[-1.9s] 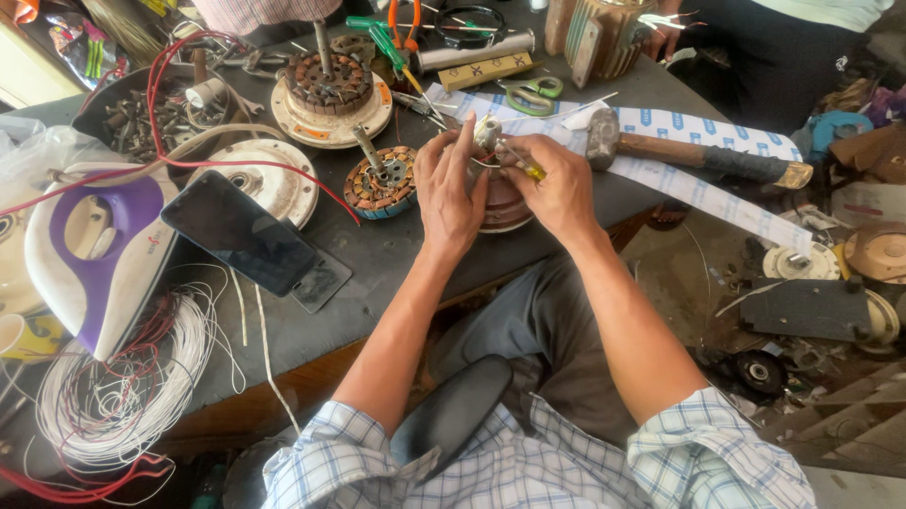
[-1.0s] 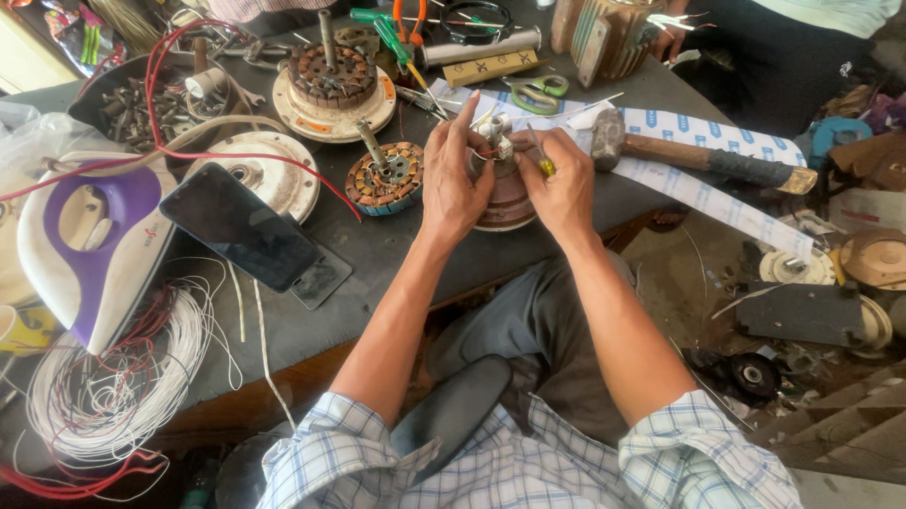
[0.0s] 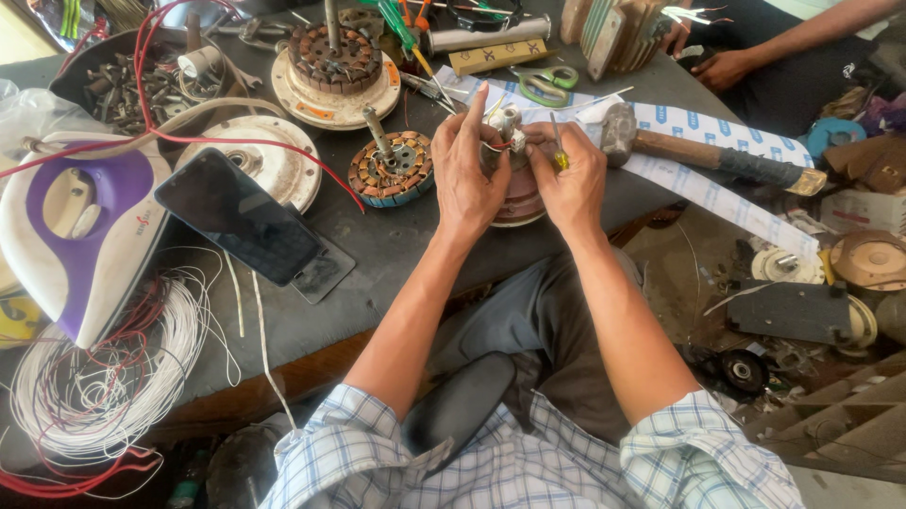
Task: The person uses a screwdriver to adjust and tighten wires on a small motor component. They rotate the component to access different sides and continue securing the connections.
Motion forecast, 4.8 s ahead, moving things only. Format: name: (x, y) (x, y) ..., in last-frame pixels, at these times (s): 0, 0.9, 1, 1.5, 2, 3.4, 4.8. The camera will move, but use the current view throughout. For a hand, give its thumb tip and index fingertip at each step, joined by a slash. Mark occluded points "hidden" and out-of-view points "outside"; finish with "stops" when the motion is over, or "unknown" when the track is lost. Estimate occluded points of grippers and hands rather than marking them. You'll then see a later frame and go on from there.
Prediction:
maroon fan motor with white capacitor: (518, 184) (521, 185) (520, 183) (522, 171) stops
small yellow screwdriver: (559, 150) (563, 149) (564, 148) (579, 150) (558, 190) (561, 147) (552, 146)
left hand: (498, 153)/(479, 88) (505, 157)/(496, 93) (506, 156)/(490, 87) (507, 154)/(499, 87) (508, 156)/(501, 90) (506, 138)/(489, 67) (507, 138)/(491, 69)
right hand: (531, 147)/(530, 126) (532, 150)/(533, 129) (530, 149)/(532, 127) (580, 161)/(579, 124) (553, 192)/(554, 168) (547, 156)/(550, 138) (544, 157)/(559, 147)

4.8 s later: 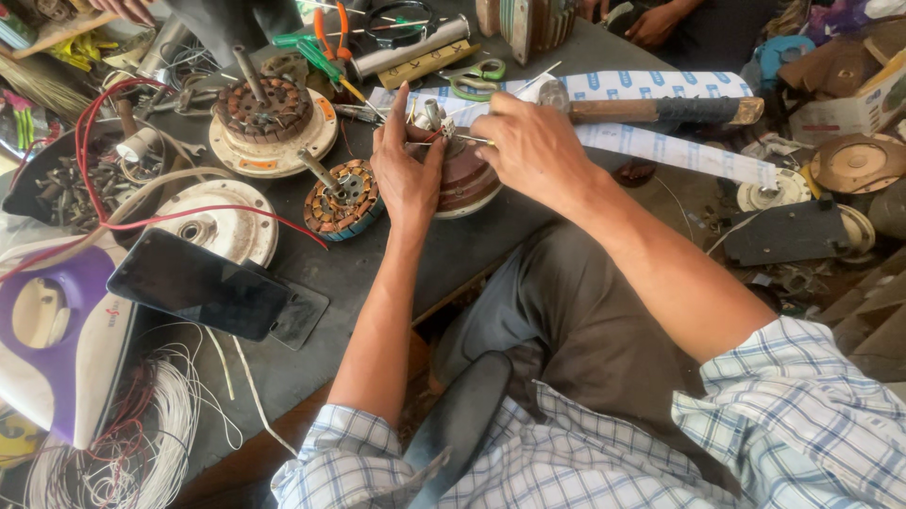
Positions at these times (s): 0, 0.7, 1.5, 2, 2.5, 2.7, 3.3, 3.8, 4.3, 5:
small yellow screwdriver: (483, 141) (477, 140) (473, 137) (466, 138) (469, 138) (472, 137) (520, 147) (459, 112) (463, 137) (493, 147)
left hand: (440, 144)/(404, 84) (441, 144)/(403, 82) (441, 143)/(403, 81) (441, 144)/(402, 83) (439, 146)/(399, 83) (440, 147)/(399, 85) (442, 160)/(396, 105) (426, 147)/(379, 94) (428, 149)/(382, 95) (441, 173)/(420, 104)
right hand: (478, 153)/(490, 140) (483, 151)/(480, 136) (478, 139)/(486, 141) (487, 143)/(489, 147) (476, 138)/(487, 158) (481, 139)/(488, 159) (508, 158)/(509, 139) (444, 122)/(448, 102) (442, 144)/(446, 125) (473, 155)/(471, 163)

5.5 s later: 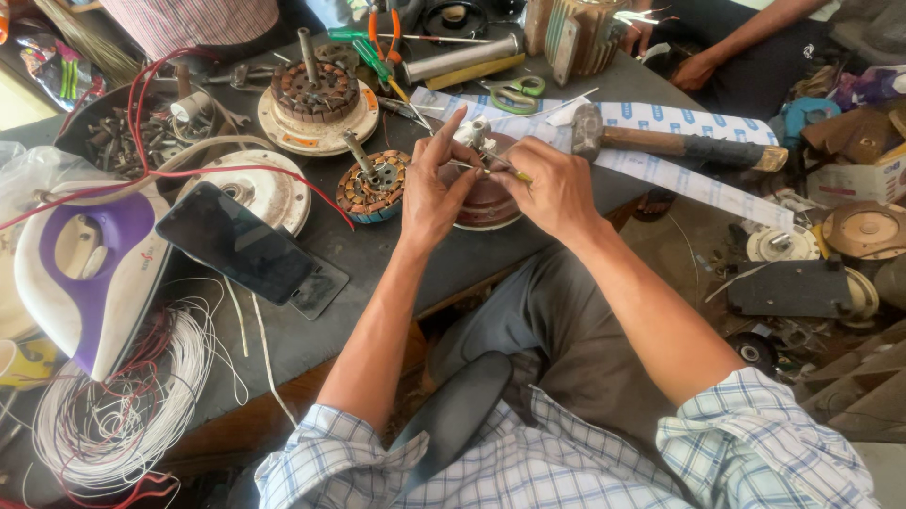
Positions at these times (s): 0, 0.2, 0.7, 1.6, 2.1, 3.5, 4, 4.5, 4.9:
maroon fan motor with white capacitor: (484, 185) (486, 188) (491, 188) (498, 188) (498, 189) (503, 178) stops
small yellow screwdriver: (515, 174) (515, 173) (528, 164) (530, 157) (530, 158) (550, 174) (550, 178) (551, 177) (542, 163)
left hand: (474, 177)/(462, 107) (475, 178)/(464, 108) (476, 166)/(459, 106) (474, 164)/(450, 108) (476, 163)/(450, 108) (478, 155)/(451, 92) (480, 155)/(451, 93) (479, 156)/(448, 93) (479, 147)/(447, 84)
right hand: (494, 175)/(507, 167) (494, 176)/(504, 162) (503, 163)/(507, 147) (506, 161)/(510, 145) (506, 160)/(511, 145) (545, 183)/(552, 164) (548, 182)/(549, 167) (546, 180)/(550, 166) (539, 164)/(541, 145)

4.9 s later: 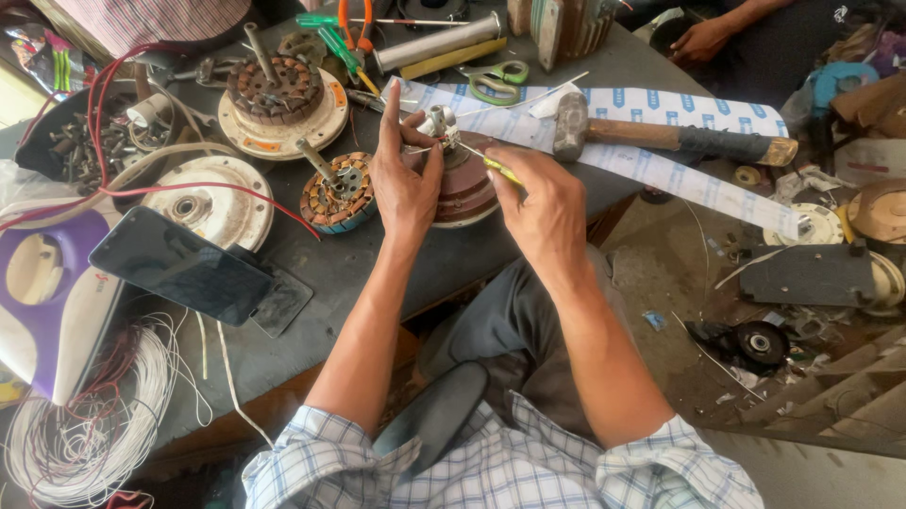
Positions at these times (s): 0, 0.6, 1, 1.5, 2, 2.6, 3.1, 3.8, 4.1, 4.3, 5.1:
small yellow screwdriver: (495, 167) (498, 161) (498, 161) (494, 161) (493, 156) (487, 160) (489, 162) (492, 162) (479, 154) (490, 156) (489, 155)
left hand: (436, 147)/(390, 81) (435, 147)/(391, 84) (437, 148)/(392, 85) (437, 146)/(392, 84) (433, 146)/(393, 85) (435, 147)/(389, 88) (434, 155)/(410, 91) (435, 150)/(411, 88) (436, 149)/(413, 82) stops

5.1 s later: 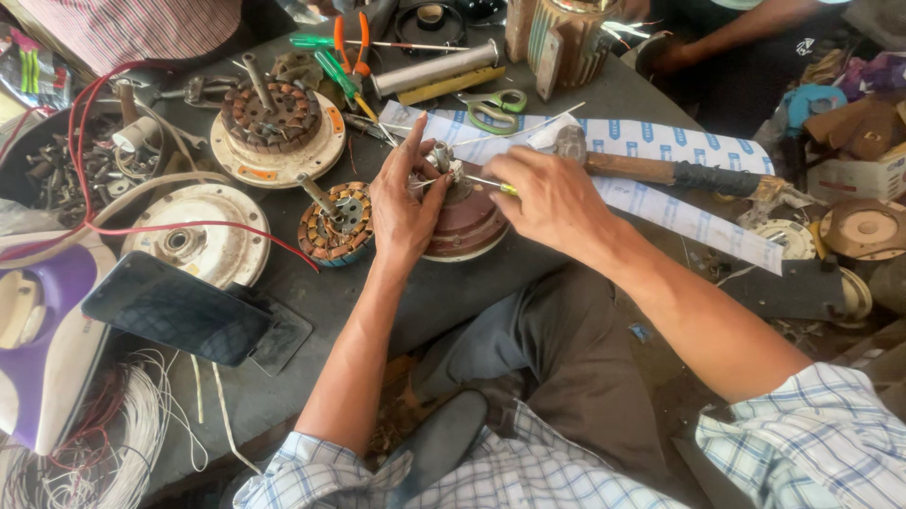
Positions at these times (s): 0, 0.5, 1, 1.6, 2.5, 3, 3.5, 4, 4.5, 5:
maroon fan motor with white capacitor: (462, 211) (460, 210) (460, 209) (458, 210) (460, 213) (464, 221) (459, 233) (442, 226) (467, 274) (448, 427)
small yellow screwdriver: (503, 188) (494, 186) (498, 185) (476, 180) (479, 183) (502, 179) hidden hidden hidden (468, 202)
left hand: (447, 177)/(419, 112) (448, 175)/(420, 110) (447, 177)/(419, 111) (445, 176)/(417, 111) (447, 177)/(419, 111) (449, 191)/(422, 123) (452, 232)/(388, 160) (479, 283)/(378, 226) (495, 336)/(356, 275) outside/(310, 438)
right hand: (490, 194)/(490, 173) (489, 197)/(497, 179) (491, 194)/(494, 175) (499, 191)/(490, 177) (488, 188)/(496, 188) (510, 182)/(507, 193) (444, 183)/(435, 151) (426, 186)/(440, 167) (465, 240)/(471, 216) (493, 345)/(477, 291)

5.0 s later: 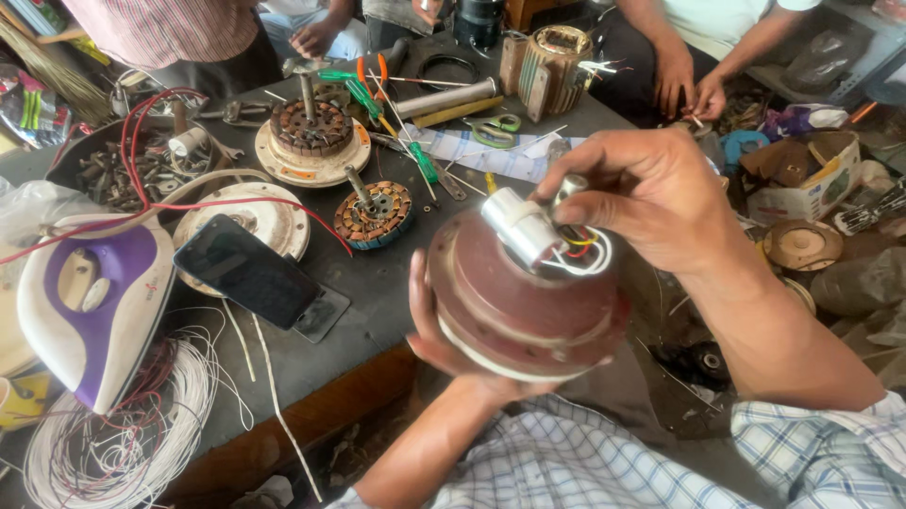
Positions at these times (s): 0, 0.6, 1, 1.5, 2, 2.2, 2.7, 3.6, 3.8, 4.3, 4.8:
maroon fan motor with white capacitor: (527, 283) (521, 317) (523, 296) (500, 285) (481, 238) (479, 243) (473, 241) (480, 248) stops
green screwdriver with yellow-sleeved shaft: (374, 110) (374, 110) (374, 110) (374, 110) (374, 110) (374, 110) (374, 110) (581, 138) (600, 164) (559, 196) (551, 203)
left hand: (586, 363)/(434, 286) (428, 269)/(509, 242) (405, 271)/(484, 243) (413, 251)/(477, 226) (445, 226)/(456, 210) (445, 242)/(443, 215) (438, 245)/(442, 217) (446, 241)/(447, 223) (437, 232)/(444, 215) stops
right hand: (563, 212)/(547, 185) (540, 278)/(526, 244) (546, 259)/(531, 226) (516, 241)/(511, 219) (496, 210)/(497, 195) (507, 159)/(489, 172) (398, 167)/(394, 147) (607, 109)/(577, 104) (638, 140)/(634, 108) (592, 190)/(597, 169) (573, 201)/(598, 179)

